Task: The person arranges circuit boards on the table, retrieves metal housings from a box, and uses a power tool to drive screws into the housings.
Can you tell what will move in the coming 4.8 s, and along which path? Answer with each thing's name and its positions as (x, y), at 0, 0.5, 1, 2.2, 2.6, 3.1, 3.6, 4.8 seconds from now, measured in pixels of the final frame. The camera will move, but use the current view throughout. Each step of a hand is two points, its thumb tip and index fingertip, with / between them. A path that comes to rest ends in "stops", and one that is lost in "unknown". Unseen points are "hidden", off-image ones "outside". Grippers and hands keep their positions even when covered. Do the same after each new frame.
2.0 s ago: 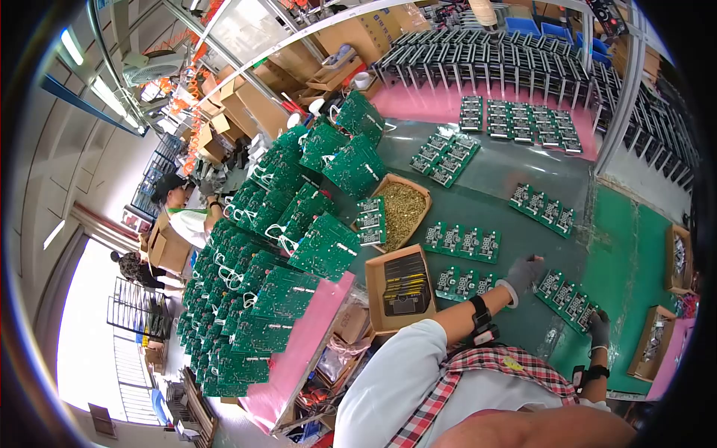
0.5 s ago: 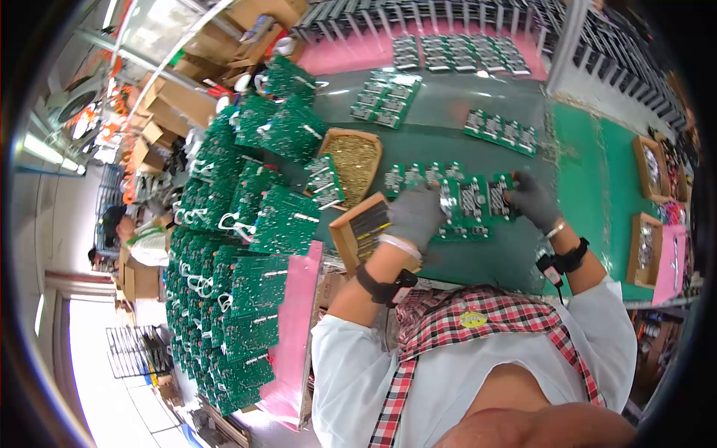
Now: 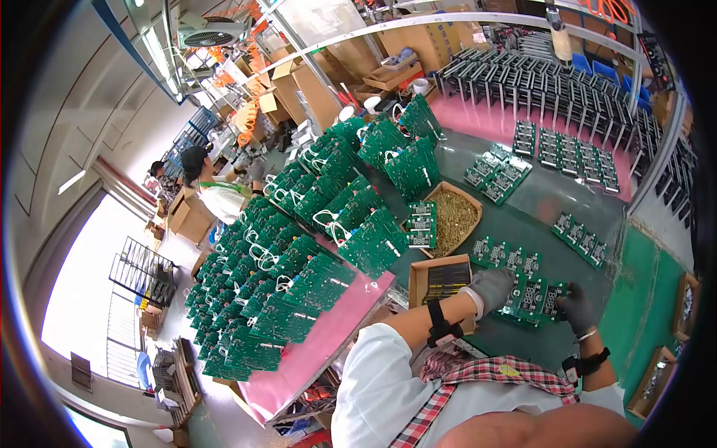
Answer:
green circuit board panel with displays: (531, 297) (530, 290) (530, 293) (541, 301) (540, 299) (544, 305) (578, 332) (581, 348)
left hand: (493, 300)/(505, 276) (496, 295)/(509, 273) (498, 300)/(513, 273) (507, 302)/(523, 282) (506, 302)/(522, 282) (517, 308)/(528, 283) (561, 334)/(574, 316) (566, 350)/(582, 329)
right hand: (560, 301)/(563, 287) (561, 296)/(565, 281) (561, 298)/(565, 282) (569, 306)/(573, 291) (569, 305)/(573, 290) (575, 308)/(580, 294) (600, 347)/(608, 338) (595, 368)/(602, 362)

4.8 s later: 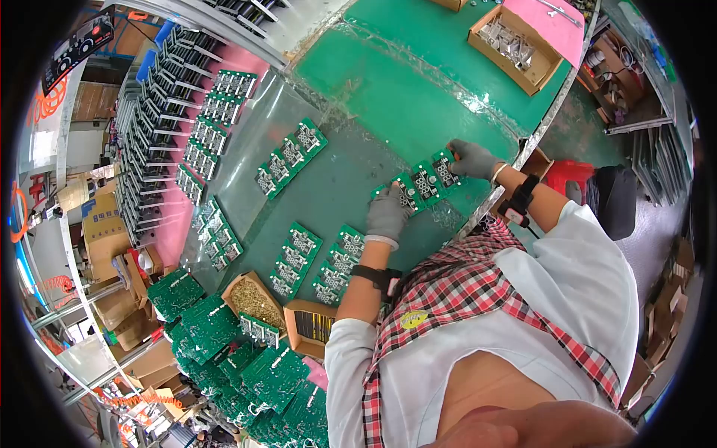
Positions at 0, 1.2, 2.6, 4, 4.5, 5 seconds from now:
left hand: (411, 211)/(393, 182) (409, 207)/(401, 191) (417, 192)/(402, 171) (419, 195)/(408, 174) (403, 181)/(400, 185) (440, 183)/(426, 160)

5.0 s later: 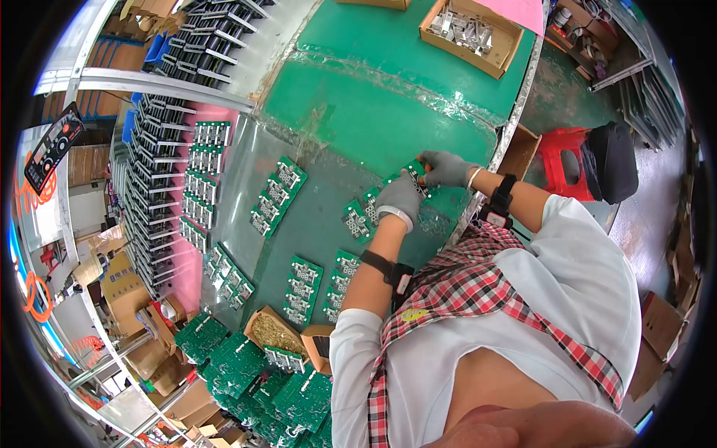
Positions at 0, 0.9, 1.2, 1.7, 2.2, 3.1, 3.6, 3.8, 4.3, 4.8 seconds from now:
green circuit board panel with displays: (387, 199) (386, 201) (386, 200) (388, 200) (387, 201) (388, 202) (389, 203) (389, 202) (384, 205) (301, 224)
left hand: (419, 195)/(402, 174) (421, 191)/(406, 184) (423, 192)/(407, 183) (423, 191)/(404, 179) (423, 193)/(400, 184) (420, 196)/(394, 176) (421, 198)/(402, 179) (416, 193)/(406, 184) (401, 194)/(398, 191) (335, 319)/(336, 318)
right hand: (423, 182)/(422, 163) (422, 181)/(421, 161) (423, 181)/(422, 162) (421, 182)/(422, 164) (422, 181)/(422, 164) (422, 182)/(422, 163) (421, 183)/(421, 163) (421, 183)/(422, 162) (420, 178)/(417, 161) (321, 193)/(318, 172)

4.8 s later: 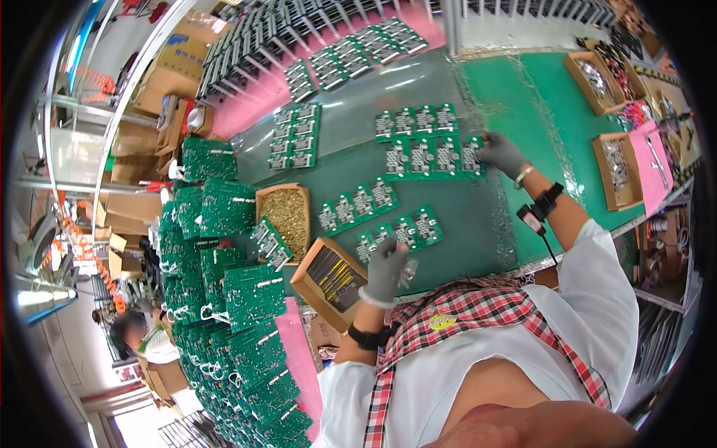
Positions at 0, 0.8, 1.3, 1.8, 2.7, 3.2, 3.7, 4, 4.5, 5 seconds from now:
green circuit board panel with displays: (436, 158) (352, 157) (352, 157) (352, 157) (352, 157) (352, 157) (352, 157) (352, 157) hidden hidden
green circuit board panel with displays: (416, 121) (417, 122) (408, 120) (399, 108) (348, 123) (351, 124) (351, 124) (351, 124) hidden hidden
wad of clear plastic film: (408, 271) (368, 296) (399, 286) (399, 267) (388, 263) (392, 267) (511, 314) (552, 279) hidden hidden
left hand: (404, 249)/(404, 249) (361, 276)/(364, 269) (397, 268)/(402, 270) (386, 256)/(395, 255) (393, 258)/(383, 259) (384, 237)/(392, 245) (517, 301)/(522, 290) (549, 274)/(544, 276) (505, 312)/(502, 313) (447, 424)/(448, 423)
right hand: (478, 155)/(482, 141) (437, 118)/(450, 108) (435, 111)/(446, 111) (430, 92)/(438, 88) (373, 107)/(383, 105) (453, 203)/(450, 193) (524, 322)/(524, 311) (570, 350)/(572, 342) (577, 334)/(575, 327) (471, 392)/(465, 388)

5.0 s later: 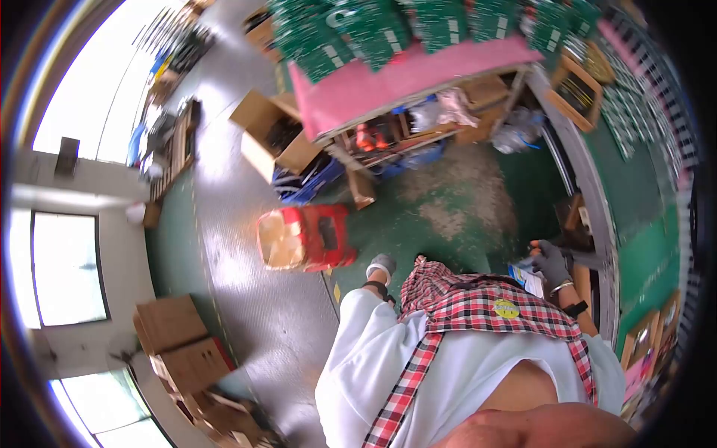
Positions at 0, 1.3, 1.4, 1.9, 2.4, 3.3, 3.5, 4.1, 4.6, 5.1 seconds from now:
large open cardboard box: (274, 134) (261, 126) (265, 127) (283, 135) (258, 148) (275, 234) (280, 238) stops
black metal housing: hidden (288, 135) (288, 135) (288, 135) (288, 135) (288, 135) (319, 235) (313, 238) (349, 234) (466, 211)
black metal housing: hidden (275, 131) (275, 131) (275, 131) (275, 131) (275, 131) (275, 131) (286, 232) (273, 238) (339, 221)
left hand: (396, 265)/(392, 267) (257, 154)/(256, 162) (266, 154)/(263, 161) (281, 167)/(282, 169) (242, 181)/(241, 184) (292, 278)/(289, 279) (293, 285)/(290, 287) (254, 224)/(253, 218) (269, 221)/(265, 210) (224, 234)/(219, 228)
right hand: (538, 259)/(536, 251) (309, 111)/(311, 97) (308, 113)/(315, 99) (313, 114)/(323, 101) (309, 112)/(314, 98) (274, 226)/(280, 228) (288, 220)/(298, 222) (278, 230)/(284, 228) (325, 235)/(335, 233) (497, 271)/(501, 259)

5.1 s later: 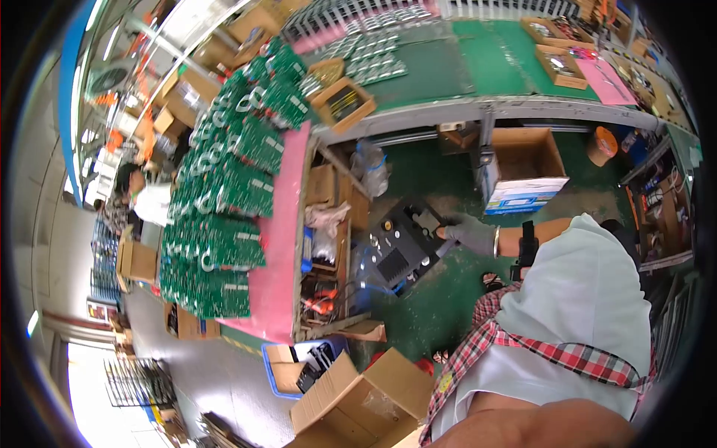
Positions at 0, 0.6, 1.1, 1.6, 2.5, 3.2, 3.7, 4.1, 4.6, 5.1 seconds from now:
black metal housing: (403, 246) (518, 129) (503, 61) (491, 56) (491, 48) stops
black metal housing: (379, 359) (387, 193) (426, 105) (431, 107) (456, 100) (455, 73) (457, 66) stops
hanging power screwdriver: hidden (596, 37) (596, 37) (597, 29) (597, 15) (601, 33) hidden hidden hidden hidden
left hand: (314, 445)/(309, 447) (429, 122)/(425, 110) (445, 62)/(442, 55) (463, 61)/(458, 55) (454, 79)/(446, 66) (505, 46)/(497, 37) (520, 61)/(509, 55) (539, 75)/(529, 79) (544, 68)/(535, 71) (538, 76)/(530, 81)
right hand: (439, 235)/(434, 228) (545, 125)/(543, 126) (528, 48)/(525, 51) (516, 51)/(520, 57) outside (581, 13)/(579, 10) outside outside (559, 8)/(558, 3) outside

